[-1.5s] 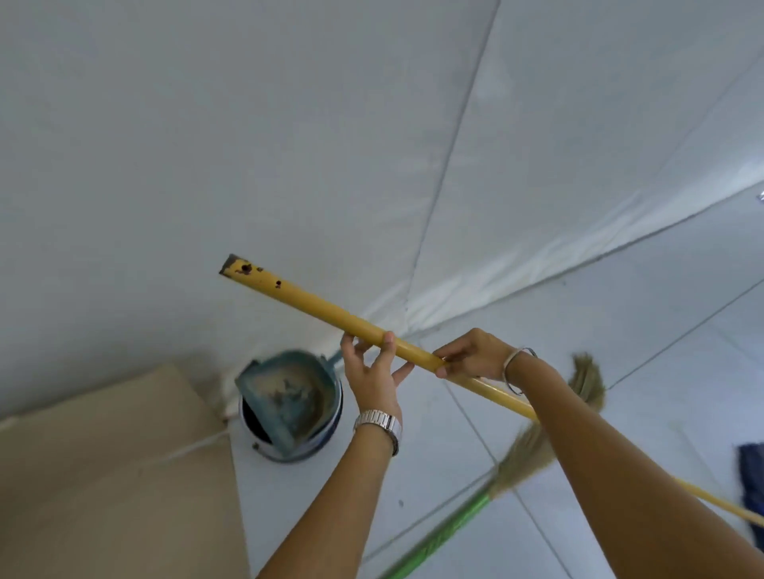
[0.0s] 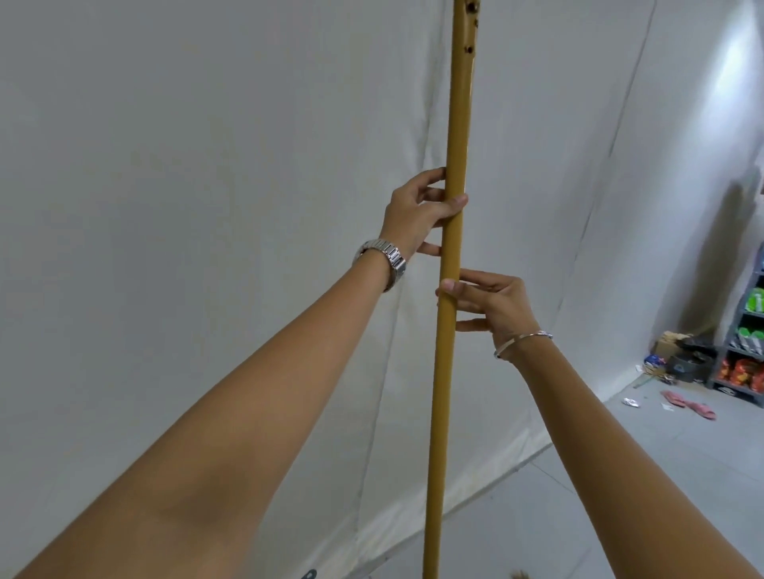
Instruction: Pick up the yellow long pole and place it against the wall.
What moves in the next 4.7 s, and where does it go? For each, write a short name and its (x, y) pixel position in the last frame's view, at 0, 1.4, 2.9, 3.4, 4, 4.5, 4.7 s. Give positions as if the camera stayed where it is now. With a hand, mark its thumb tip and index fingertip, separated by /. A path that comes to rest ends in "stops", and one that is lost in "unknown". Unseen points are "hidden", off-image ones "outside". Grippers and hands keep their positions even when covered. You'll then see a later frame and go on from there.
mop with long yellow pole: (442, 388) outside outside outside outside outside outside
left hand: (464, 196)/(451, 173) outside outside outside outside outside outside
right hand: (441, 283)/(441, 273) outside outside outside outside outside outside/(18, 263)

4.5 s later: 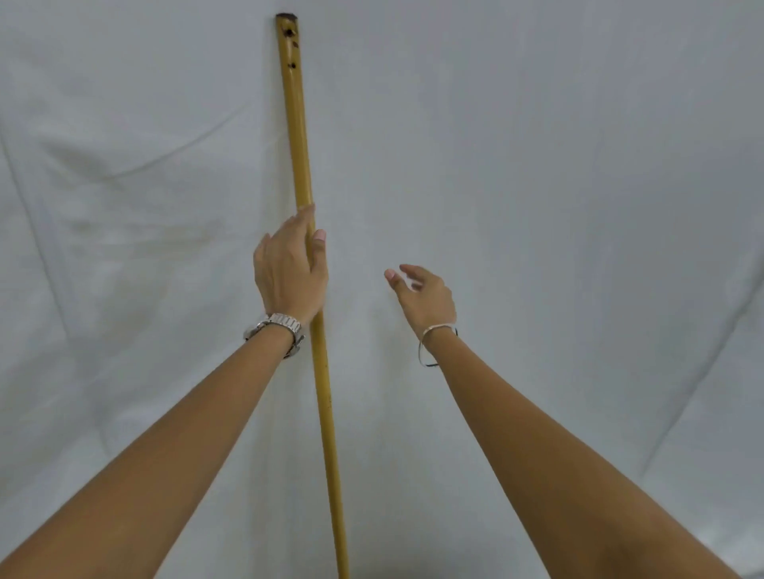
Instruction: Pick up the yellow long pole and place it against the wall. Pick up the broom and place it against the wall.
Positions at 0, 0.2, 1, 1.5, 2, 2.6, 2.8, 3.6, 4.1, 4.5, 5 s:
left hand: (316, 228)/(308, 203) (416, 287)/(406, 243) outside/(753, 484) outside outside outside outside (737, 551)/(719, 538) outside outside outside/(713, 361)
right hand: (386, 269)/(398, 266) (446, 294)/(463, 265) outside outside outside outside outside outside outside outside (678, 570)/(659, 520)

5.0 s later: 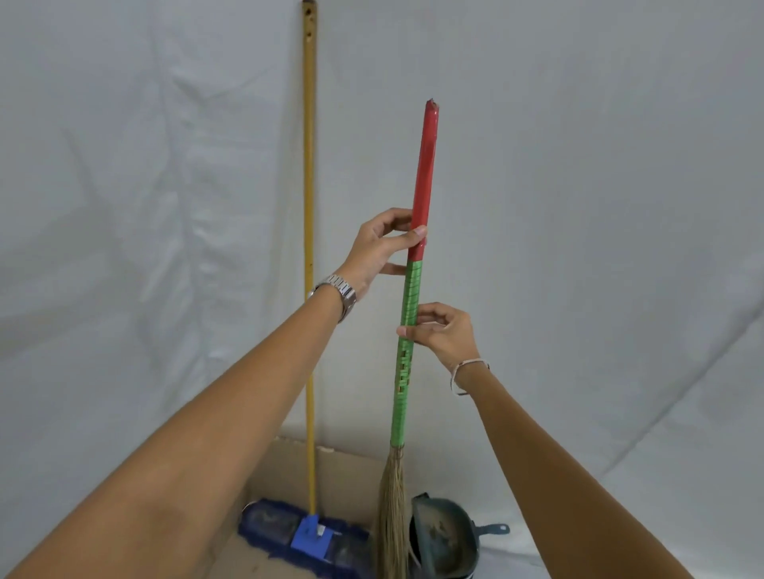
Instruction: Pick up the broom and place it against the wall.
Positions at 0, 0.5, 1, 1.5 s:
grass broom with red and green handle: (399, 424) (262, 401) (223, 398) (236, 398)
left hand: (424, 229)/(423, 218) (276, 247)/(279, 237) (224, 292)/(225, 282) (237, 323)/(235, 312)
right hand: (397, 334)/(409, 320) (265, 329)/(274, 316) (219, 355)/(229, 343) (233, 371)/(238, 361)

